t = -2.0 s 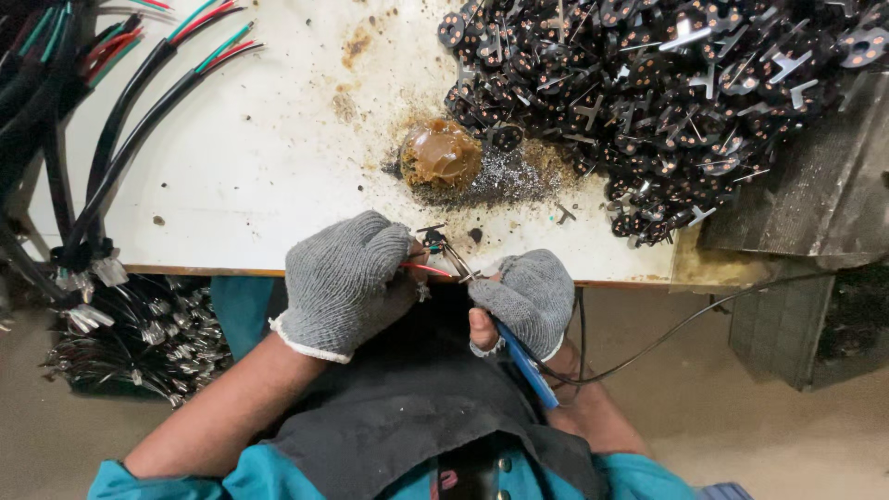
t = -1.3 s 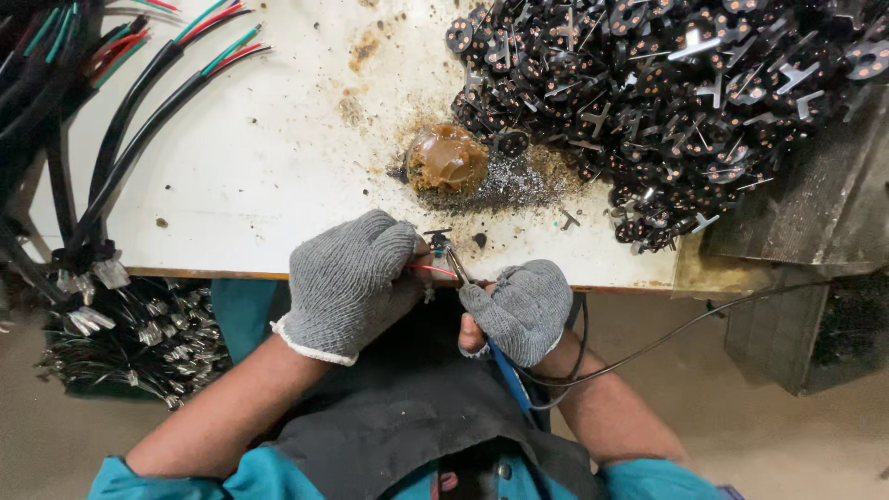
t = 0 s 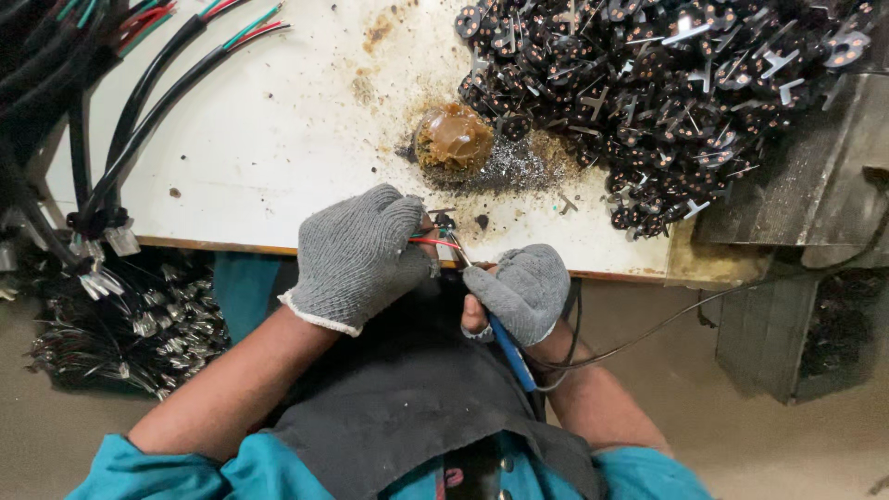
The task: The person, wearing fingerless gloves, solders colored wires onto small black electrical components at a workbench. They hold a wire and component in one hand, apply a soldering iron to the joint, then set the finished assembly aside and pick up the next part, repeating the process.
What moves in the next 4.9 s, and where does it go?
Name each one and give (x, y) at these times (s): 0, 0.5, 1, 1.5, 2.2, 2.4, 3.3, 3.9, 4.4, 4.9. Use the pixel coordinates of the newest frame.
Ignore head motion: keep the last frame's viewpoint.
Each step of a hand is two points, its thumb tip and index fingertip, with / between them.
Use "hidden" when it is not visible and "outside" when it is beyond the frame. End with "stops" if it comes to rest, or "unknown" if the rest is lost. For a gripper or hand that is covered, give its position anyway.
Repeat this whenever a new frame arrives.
blue-handled soldering iron: (496, 324) (512, 274) (503, 259) (518, 278) (524, 276) (530, 276) (545, 255) (530, 272) (510, 271) (492, 266)
black cable with red and green wires: (418, 240) (416, 246) (411, 244) (433, 253) (435, 272) (424, 260) (386, 143) (382, 253) (424, 295) (408, 240)
small round black component: (443, 222) (442, 229) (437, 227) (452, 224) (453, 241) (440, 215) (404, 98) (427, 226) (459, 264) (436, 236)
left hand: (429, 245)/(418, 229) (425, 251)/(416, 236) (428, 254)/(417, 222) (435, 265)/(420, 256) (423, 292)/(421, 272) (437, 280)/(426, 264) (414, 160)/(397, 156) (396, 283)/(384, 271) (428, 319)/(419, 304) (419, 253)/(406, 238)
right hand: (460, 297)/(463, 276) (480, 248)/(503, 226) (455, 243)/(458, 231) (440, 279)/(455, 252) (458, 274)/(507, 250) (462, 275)/(511, 249) (484, 230)/(529, 226) (463, 252)/(481, 235) (459, 264)/(460, 242) (435, 264)/(449, 221)

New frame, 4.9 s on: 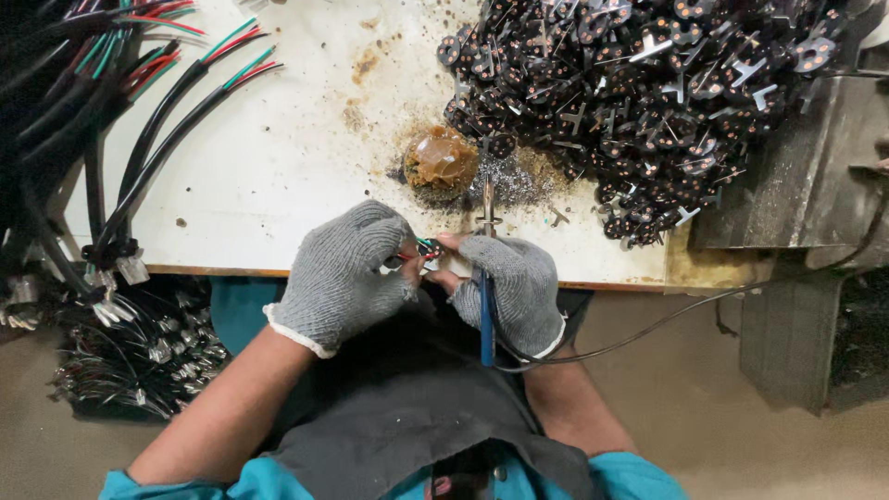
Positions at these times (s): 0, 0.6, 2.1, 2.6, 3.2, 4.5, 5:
blue-handled soldering iron: (488, 278) (487, 277) (498, 328) (496, 335) (491, 331) (540, 277) (504, 268)
black cable with red and green wires: (403, 256) (412, 252) (417, 252) (419, 250) stops
left hand: (415, 267)/(400, 253) (422, 260)/(409, 252) (424, 256)/(411, 248) (426, 257)/(413, 248) stops
right hand: (431, 278)/(442, 235) (433, 275)/(441, 234) (469, 312)/(469, 288) (466, 318)/(464, 296) (468, 309)/(465, 294) (490, 247)/(511, 242) (455, 250)/(455, 241)

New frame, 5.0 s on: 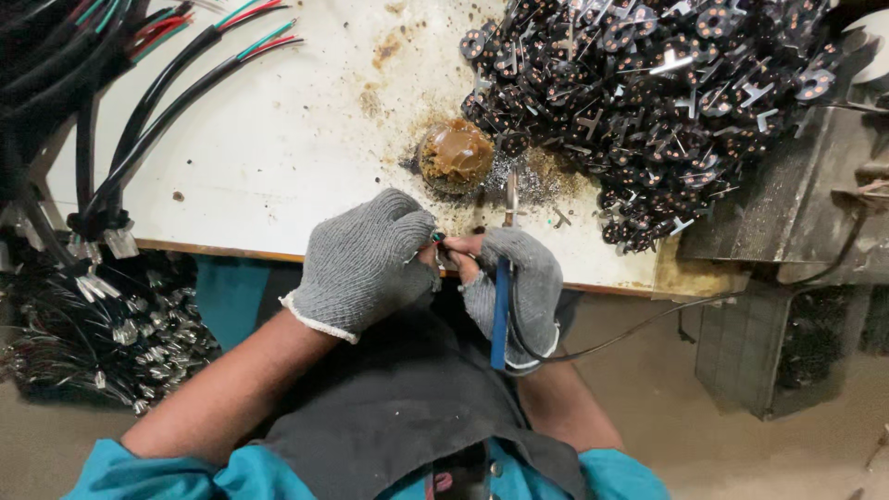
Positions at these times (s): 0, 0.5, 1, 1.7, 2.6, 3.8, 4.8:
blue-handled soldering iron: (503, 269) (507, 253) (494, 284) (507, 254) (543, 271) (521, 290) (522, 301)
black cable with red and green wires: (425, 244) (426, 244) (397, 259) hidden hidden hidden hidden
black cable with red and green wires: (171, 112) (171, 112) (171, 112) (171, 112) (280, 242) (431, 312) (396, 285)
small round black component: (476, 242) (474, 236) (472, 231) (461, 232) (450, 229) stops
left hand: (427, 248)/(419, 239) (429, 246)/(421, 240) (389, 282)/(397, 247) (553, 336)/(553, 321) (307, 251)/(286, 231) (431, 338)/(416, 320) (434, 300)/(425, 284)
right hand: (455, 249)/(456, 239) (468, 237)/(479, 222) (470, 251)/(468, 254) (473, 236)/(476, 212) (459, 273)/(496, 231) (449, 312)/(498, 260) (451, 294)/(455, 283)

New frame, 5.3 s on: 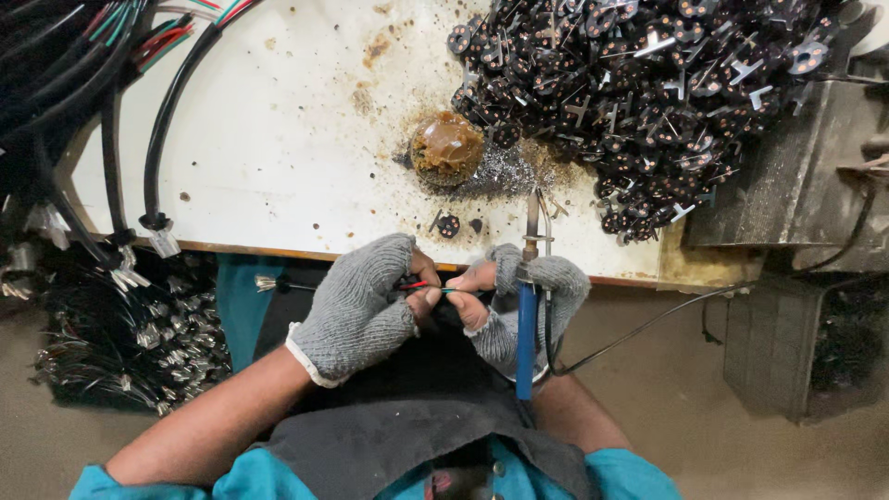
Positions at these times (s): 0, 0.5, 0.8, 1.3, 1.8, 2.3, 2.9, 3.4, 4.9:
blue-handled soldering iron: (528, 292) (521, 299) (512, 258) (493, 260) (504, 296) (502, 320) (495, 339) (500, 317) (510, 309)
black cable with red and green wires: (403, 286) (399, 288) (367, 153) (365, 205) (405, 249) (412, 250) stops
left hand: (433, 299)/(424, 289) (431, 294)/(416, 281) (402, 165)/(387, 165) (400, 208)/(382, 204) (425, 262)/(416, 246) stops
right hand: (450, 296)/(459, 284) (444, 292)/(457, 282) (464, 230)/(479, 222) (442, 248)/(457, 225) (470, 307)/(491, 264) (472, 301)/(476, 290) (468, 310)/(466, 298) (473, 305)/(483, 300) (476, 293)/(493, 291)

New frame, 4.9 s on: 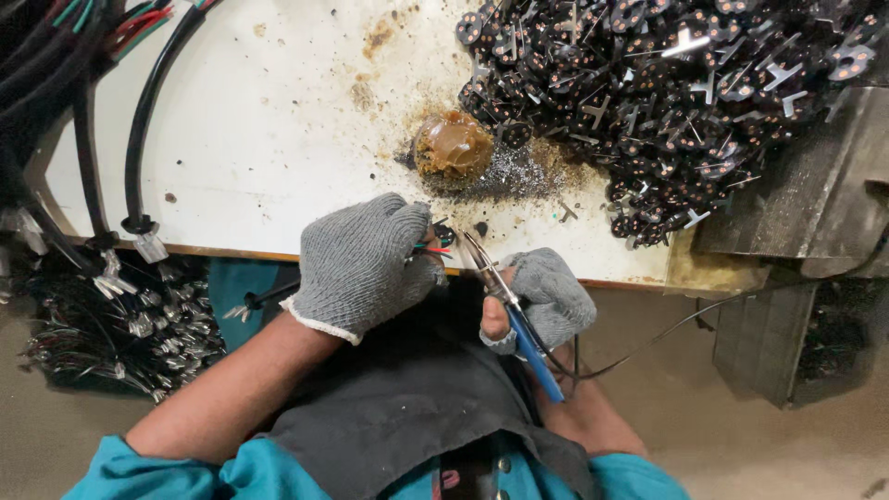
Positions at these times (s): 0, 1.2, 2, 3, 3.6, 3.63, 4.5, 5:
blue-handled soldering iron: (513, 312) (508, 259) (521, 251) (527, 266) (518, 267) (518, 270) (534, 260) (533, 265)
black cable with red and green wires: (415, 251) (417, 250) (423, 249) (412, 248) (412, 256) (412, 257) (377, 154) (357, 181)
small round black component: (443, 235) (442, 233) (440, 230) (429, 213) (421, 210) (414, 205) (390, 97) (369, 99)
left hand: (432, 259)/(419, 244) (439, 261)/(419, 237) (437, 261)/(418, 237) (432, 269)/(430, 258) (430, 273)/(425, 261) (431, 273)/(424, 263) (413, 165)/(396, 160) (413, 171)/(387, 178)
right hand: (478, 297)/(495, 293) (458, 244)/(497, 223) (435, 260)/(476, 229) (441, 270)/(464, 257) (448, 266)/(474, 250) (446, 268)/(470, 255) (471, 234)/(524, 227) (468, 235)/(513, 230)

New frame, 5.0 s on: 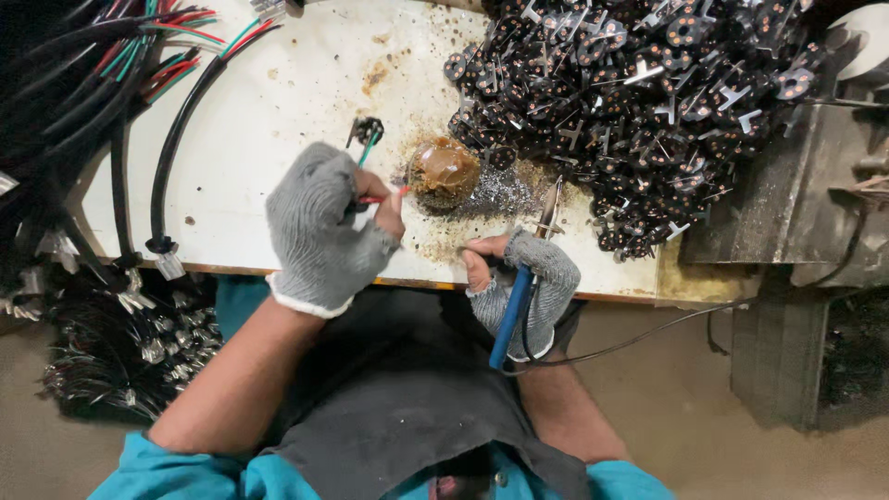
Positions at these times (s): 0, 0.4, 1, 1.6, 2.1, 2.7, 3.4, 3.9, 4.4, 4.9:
blue-handled soldering iron: (524, 278) (521, 302) (492, 284) (484, 289) (492, 339) (488, 352) (493, 340) (490, 351) (500, 337) (656, 283)
black cable with red and green wires: (358, 203) (408, 295) (408, 263) (413, 265) (415, 266) (417, 265) stops
small round black component: (368, 131) (451, 268) (433, 259) stops
left hand: (408, 193)/(385, 199) (435, 318)/(422, 316) (420, 272)/(409, 262) (422, 272)/(413, 258) (422, 266)/(414, 258) (424, 276)/(411, 266) (424, 270)/(413, 259) (425, 274)/(416, 261) (422, 276)/(413, 262) (427, 263)/(416, 259)
right hand: (462, 252)/(503, 245) (441, 290)/(466, 255) (436, 273)/(444, 240) (435, 275)/(449, 252) (457, 322)/(466, 297) (465, 330)/(462, 312) (470, 324)/(465, 304) (461, 329)/(457, 313) (460, 316)/(472, 300) (609, 239)/(657, 246)

